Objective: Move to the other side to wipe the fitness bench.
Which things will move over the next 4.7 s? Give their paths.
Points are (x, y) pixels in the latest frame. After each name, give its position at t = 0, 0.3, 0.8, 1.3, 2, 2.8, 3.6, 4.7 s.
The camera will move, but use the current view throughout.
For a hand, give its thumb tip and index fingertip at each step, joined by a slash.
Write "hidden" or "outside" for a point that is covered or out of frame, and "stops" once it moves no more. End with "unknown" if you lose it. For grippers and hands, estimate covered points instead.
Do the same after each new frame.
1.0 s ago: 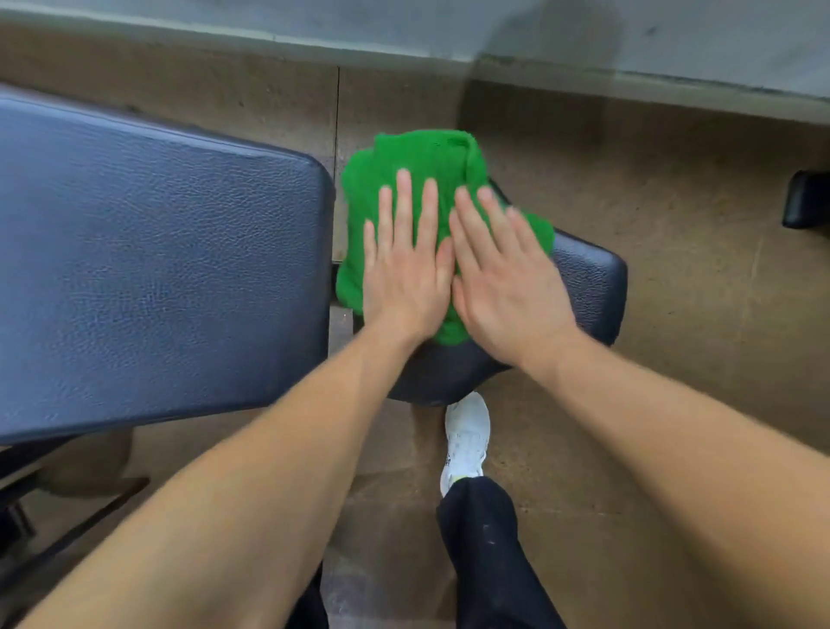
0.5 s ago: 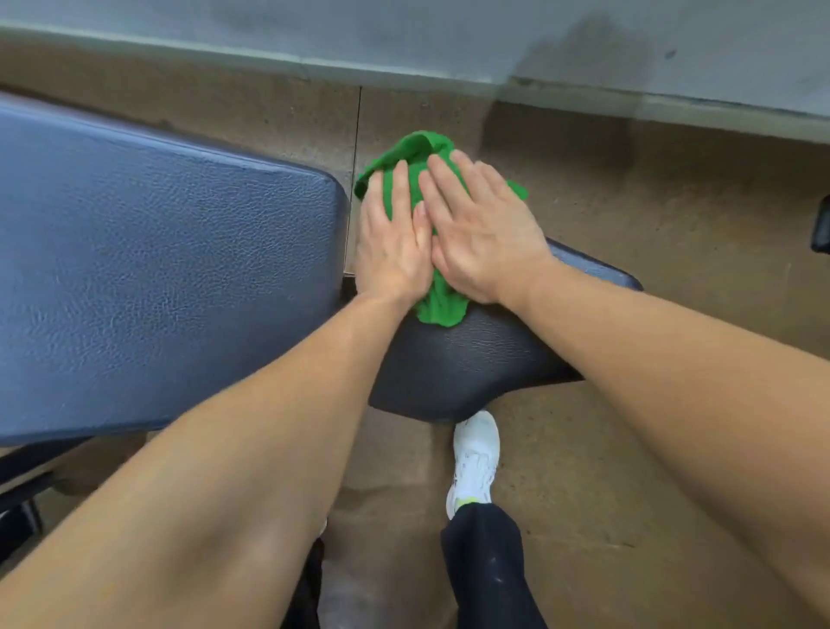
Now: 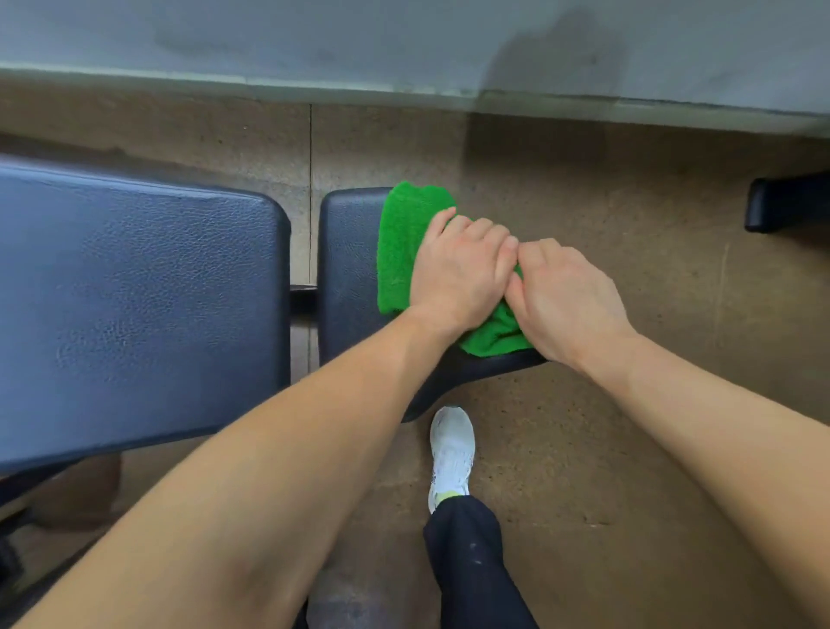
green towel: (434, 259) (397, 240) (378, 236) (361, 320) (410, 271) (449, 341) hidden hidden
left hand: (502, 243)/(489, 261) (412, 182)/(408, 200) (331, 189)/(325, 189) (351, 331)/(327, 320) (462, 275)/(442, 230) (426, 396)/(434, 369) unknown
right hand: (513, 275)/(528, 272) (420, 210)/(436, 202) (363, 192)/(361, 185) (315, 311)/(320, 298) (471, 257)/(474, 229) (445, 397)/(470, 380) unknown

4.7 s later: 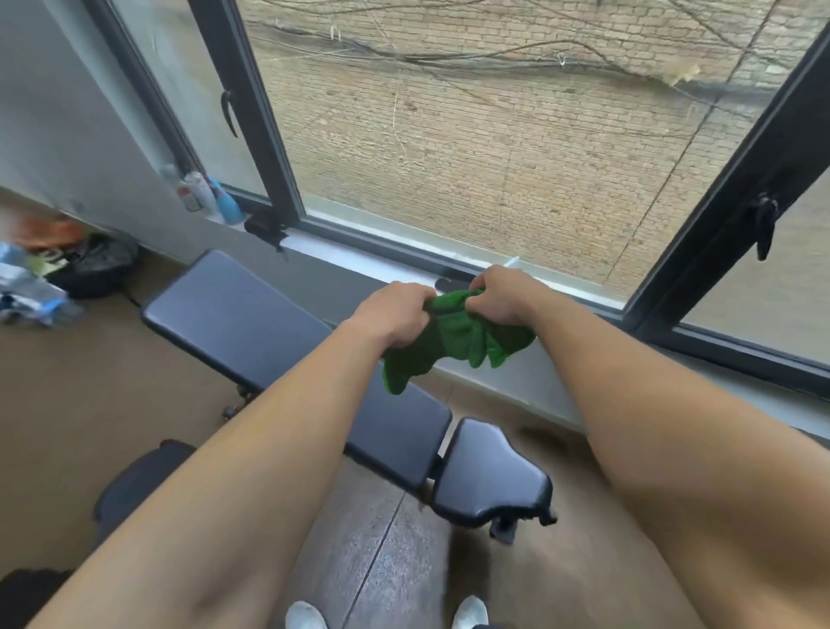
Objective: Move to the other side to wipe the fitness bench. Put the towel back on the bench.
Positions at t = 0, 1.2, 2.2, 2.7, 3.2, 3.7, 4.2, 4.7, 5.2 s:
green towel: (451, 335) (99, 464) (26, 580) (14, 578) (53, 586) (49, 542) (31, 492) outside (14, 439)
left hand: (422, 310)/(435, 313) (63, 449)/(88, 437) outside outside outside/(17, 576) (44, 544)/(47, 515) (45, 495)/(29, 507) (2, 458)/outside outside
right hand: (472, 301)/(467, 300) (79, 403)/(64, 399) outside (22, 506)/(19, 504) (12, 568)/(7, 580) (66, 506)/(49, 518) outside outside (52, 395)/(39, 393)

